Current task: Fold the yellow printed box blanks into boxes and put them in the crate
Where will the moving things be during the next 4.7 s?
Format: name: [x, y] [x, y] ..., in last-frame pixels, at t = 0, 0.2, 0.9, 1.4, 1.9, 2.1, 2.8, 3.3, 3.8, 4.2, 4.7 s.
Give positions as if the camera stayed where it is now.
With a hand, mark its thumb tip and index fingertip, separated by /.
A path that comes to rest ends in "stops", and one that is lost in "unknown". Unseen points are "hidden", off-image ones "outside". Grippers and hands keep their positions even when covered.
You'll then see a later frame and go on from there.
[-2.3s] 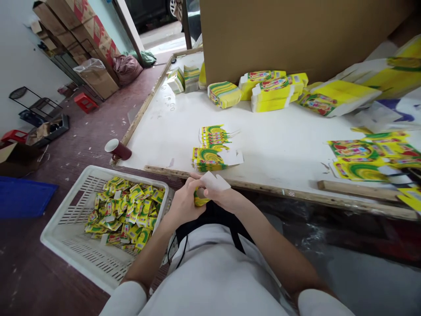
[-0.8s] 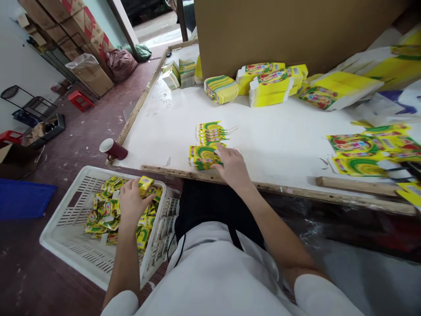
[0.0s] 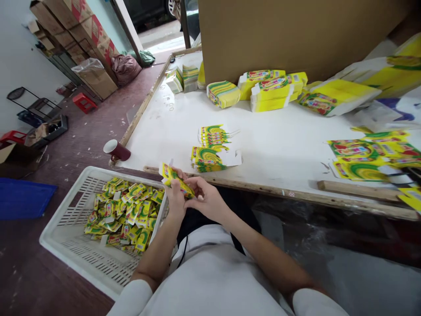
yellow printed box blank: [178, 181] [186, 180] [206, 191] [196, 183] [193, 184] [159, 180] [128, 188] stops
yellow printed box blank: hidden hidden hidden hidden hidden [209, 156] [178, 183] [196, 184] [206, 186] [198, 186] [196, 183]
left hand: [170, 178]/[178, 168] [177, 181]/[181, 174] [204, 197]/[197, 176] [198, 194]/[190, 175] [195, 192]/[192, 176] [167, 190]/[153, 174] [174, 177]/[178, 173] [191, 195]/[188, 170] [204, 196]/[200, 178] [200, 194]/[193, 176] [199, 193]/[194, 177]
right hand: [183, 201]/[185, 184] [199, 185]/[194, 183] [198, 185]/[190, 172] [203, 188]/[191, 178] [198, 193]/[190, 184] [205, 175]/[205, 153] [184, 205]/[185, 184] [204, 186]/[194, 186] [199, 181]/[191, 168] [201, 188]/[190, 178] [200, 190]/[192, 181]

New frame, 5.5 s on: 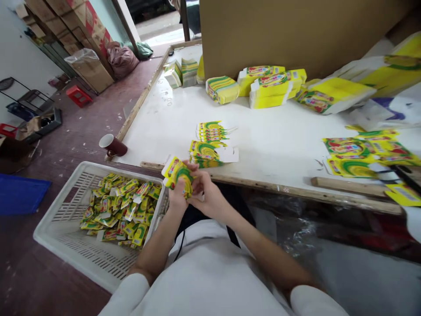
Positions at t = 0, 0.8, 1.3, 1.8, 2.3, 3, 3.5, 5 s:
yellow printed box blank: [180, 176] [187, 184] [196, 178] [200, 183] [195, 186] hidden hidden hidden
yellow printed box blank: hidden hidden hidden hidden hidden [197, 160] [182, 176] [192, 180]
left hand: [181, 177]/[185, 165] [166, 182]/[184, 170] [203, 194]/[194, 176] [201, 194]/[196, 176] [196, 196]/[196, 171] [193, 185]/[186, 165] [181, 176]/[184, 169] [194, 190]/[190, 167]
right hand: [190, 194]/[192, 174] [206, 179]/[198, 181] [201, 187]/[202, 169] [193, 186]/[189, 167] [196, 198]/[187, 195] [206, 174]/[202, 156] [187, 185]/[183, 173] [199, 192]/[189, 190]

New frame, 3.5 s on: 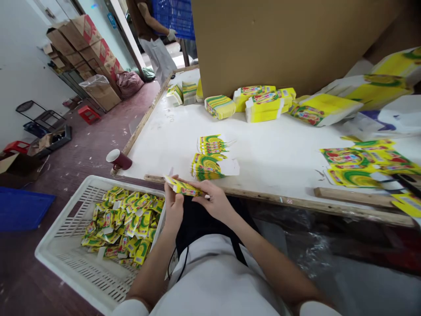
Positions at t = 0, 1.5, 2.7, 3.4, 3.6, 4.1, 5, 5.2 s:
yellow printed box blank: [185, 188] [195, 192] hidden hidden hidden hidden hidden hidden
yellow printed box blank: hidden hidden [210, 165] [189, 176] [190, 177] [189, 179] [182, 188] [189, 178]
left hand: [184, 188]/[187, 181] [197, 202]/[193, 179] [205, 194]/[200, 180] [173, 167]/[185, 167] [173, 172]/[187, 164] [174, 178]/[180, 163] [178, 181]/[179, 184] [159, 178]/[176, 170]
right hand: [190, 197]/[186, 185] [202, 204]/[192, 202] [220, 175]/[215, 163] [194, 195]/[201, 182] [192, 193]/[200, 185] [193, 192]/[202, 181] [189, 197]/[192, 205] [206, 183]/[196, 181]

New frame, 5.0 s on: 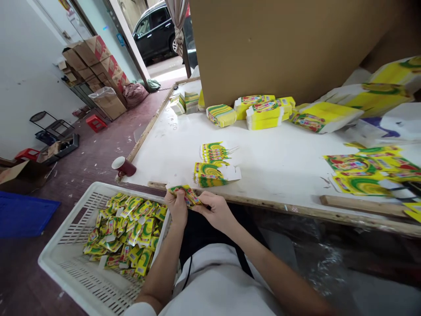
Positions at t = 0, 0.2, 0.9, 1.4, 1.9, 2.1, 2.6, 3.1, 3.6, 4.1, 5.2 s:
yellow printed box blank: [185, 195] [192, 186] [207, 199] [203, 201] [202, 194] [177, 197] [151, 233] hidden hidden hidden hidden
yellow printed box blank: hidden hidden hidden hidden hidden [212, 170] [197, 182] [192, 194] [189, 198] [213, 204] [205, 205]
left hand: [182, 188]/[182, 191] [163, 186]/[179, 177] [207, 212]/[204, 194] [206, 212]/[201, 193] [202, 208]/[201, 188] [178, 207]/[173, 192] [195, 205]/[189, 186] unknown
right hand: [192, 205]/[196, 212] [210, 190]/[200, 188] [201, 197]/[194, 183] [207, 205]/[200, 184] [205, 206]/[199, 198] [208, 193]/[207, 172] [207, 193]/[207, 178] [193, 209]/[193, 191] [206, 201]/[195, 198] [205, 197]/[204, 179] [206, 215]/[198, 213]

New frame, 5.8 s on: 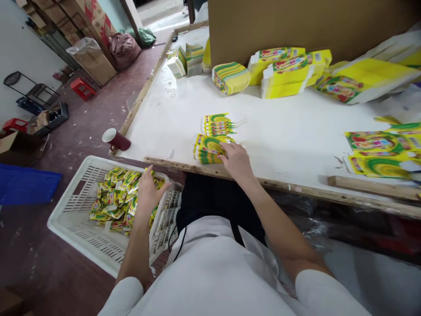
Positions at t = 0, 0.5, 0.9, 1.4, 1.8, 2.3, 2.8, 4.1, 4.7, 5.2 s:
yellow printed box blank: [214, 145] [179, 175] [184, 175] [192, 172] [210, 177] [195, 178] [201, 180] hidden hidden hidden
yellow printed box blank: hidden hidden hidden hidden hidden hidden hidden [217, 146] [185, 169] [192, 168]
left hand: [169, 182]/[156, 166] [172, 165]/[186, 161] [180, 180]/[187, 171] [194, 182]/[178, 152] [211, 189]/[203, 165] [204, 187]/[200, 168] [200, 191]/[202, 167] [133, 213]/[128, 211] [178, 165]/[192, 158] [191, 174]/[193, 165]
right hand: [221, 155]/[219, 142] [188, 195]/[190, 174] [192, 188]/[191, 175] [210, 171]/[197, 170] [205, 172]/[202, 156] [198, 185]/[190, 167] [201, 189]/[191, 186] [225, 157]/[224, 148] [198, 186]/[196, 173] [203, 178]/[199, 169]

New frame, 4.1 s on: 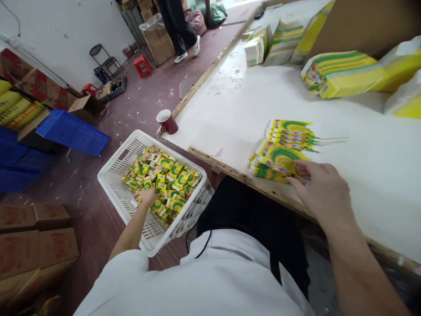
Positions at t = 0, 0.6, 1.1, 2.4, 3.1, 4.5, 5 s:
yellow printed box blank: [283, 158] [247, 176] [253, 177] [256, 203] [250, 191] hidden hidden
yellow printed box blank: hidden hidden hidden hidden hidden [243, 178] [254, 183]
left hand: [160, 191]/[157, 188] [245, 171]/[260, 166] [255, 185]/[252, 173] [255, 213]/[257, 187] [249, 202]/[247, 180] [244, 184]/[239, 173] [250, 204]/[229, 147]
right hand: [290, 175]/[293, 163] [256, 201]/[261, 186] [264, 194]/[260, 180] [256, 207]/[245, 189] [257, 202]/[253, 185] [255, 196]/[254, 183] [279, 195]/[269, 186]

